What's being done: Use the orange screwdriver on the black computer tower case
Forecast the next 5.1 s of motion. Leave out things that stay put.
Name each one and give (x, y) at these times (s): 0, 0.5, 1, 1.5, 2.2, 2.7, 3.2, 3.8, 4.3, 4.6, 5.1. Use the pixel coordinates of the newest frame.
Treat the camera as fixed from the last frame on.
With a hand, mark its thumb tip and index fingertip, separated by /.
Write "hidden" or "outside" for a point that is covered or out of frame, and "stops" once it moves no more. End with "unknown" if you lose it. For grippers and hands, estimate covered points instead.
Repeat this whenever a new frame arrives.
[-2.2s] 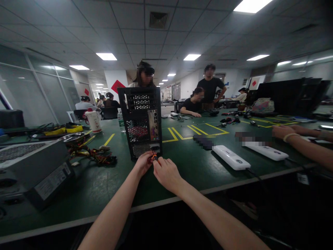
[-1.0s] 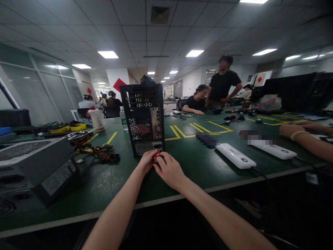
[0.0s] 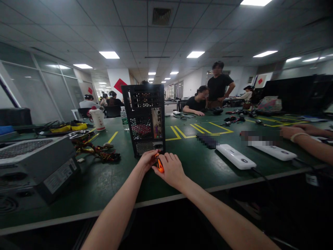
orange and black screwdriver: (159, 162) (159, 162) (159, 162) (158, 161) (157, 159) (158, 161) (160, 160) (158, 158) (159, 159) (160, 156) (160, 155)
right hand: (155, 167)/(159, 158) (158, 168)/(158, 166) (158, 164)/(159, 161) (158, 167)/(157, 161) (156, 170)/(154, 165) (159, 167)/(156, 161) (159, 165)/(158, 160) (159, 167)/(157, 163) (160, 168)/(158, 160) (161, 163)/(159, 159) (162, 162)/(160, 159)

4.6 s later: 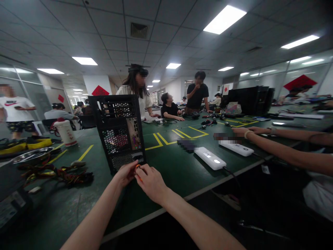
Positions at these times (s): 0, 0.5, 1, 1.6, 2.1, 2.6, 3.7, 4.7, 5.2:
orange and black screwdriver: (138, 169) (138, 168) (138, 171) (144, 170) (148, 167) (145, 169) (146, 167) (147, 166) (145, 170)
left hand: (138, 161)/(138, 165) (137, 166)/(139, 163) (137, 165)/(139, 162) (137, 165)/(138, 161) (137, 165)/(139, 160) (138, 164)/(138, 160) (137, 164)/(138, 161) (138, 165)/(139, 162) (143, 165)/(147, 165)
right hand: (138, 177)/(136, 172) (139, 176)/(137, 172) (137, 177)/(137, 171) (144, 174)/(141, 170) (148, 171)/(145, 168) (145, 174)/(143, 169) stops

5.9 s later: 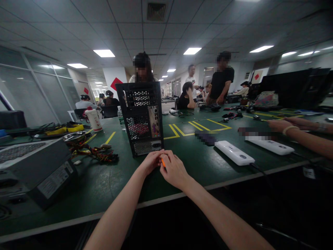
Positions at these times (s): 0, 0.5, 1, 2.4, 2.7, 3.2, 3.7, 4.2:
left hand: (163, 152)/(166, 155) (164, 151)/(165, 156) (163, 150)/(165, 156) (162, 150)/(165, 152) (160, 149)/(162, 150) (156, 149)/(157, 148) stops

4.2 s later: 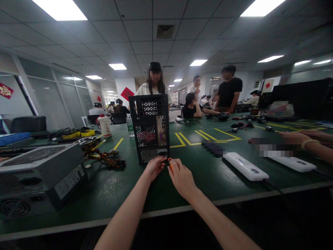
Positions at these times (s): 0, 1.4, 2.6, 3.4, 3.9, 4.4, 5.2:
right hand: (170, 168)/(169, 164) (173, 169)/(168, 163) (173, 175)/(168, 167) (171, 174)/(172, 166) (172, 171)/(174, 169) stops

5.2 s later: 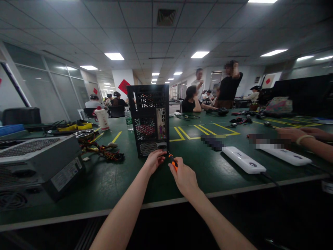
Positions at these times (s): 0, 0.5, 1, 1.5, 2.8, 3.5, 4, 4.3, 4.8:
right hand: (171, 164)/(174, 162) (171, 167)/(171, 163) (172, 166)/(170, 158) (170, 159)/(169, 156) (172, 159)/(171, 158) stops

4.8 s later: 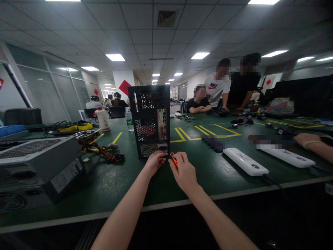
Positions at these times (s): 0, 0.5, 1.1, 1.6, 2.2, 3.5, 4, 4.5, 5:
right hand: (172, 161)/(173, 158) (172, 162)/(171, 159) (174, 163)/(172, 159) (173, 162)/(171, 157) (175, 158)/(176, 153) (170, 159)/(168, 158) (169, 162)/(166, 158) (171, 162)/(167, 155) (173, 159)/(173, 153)

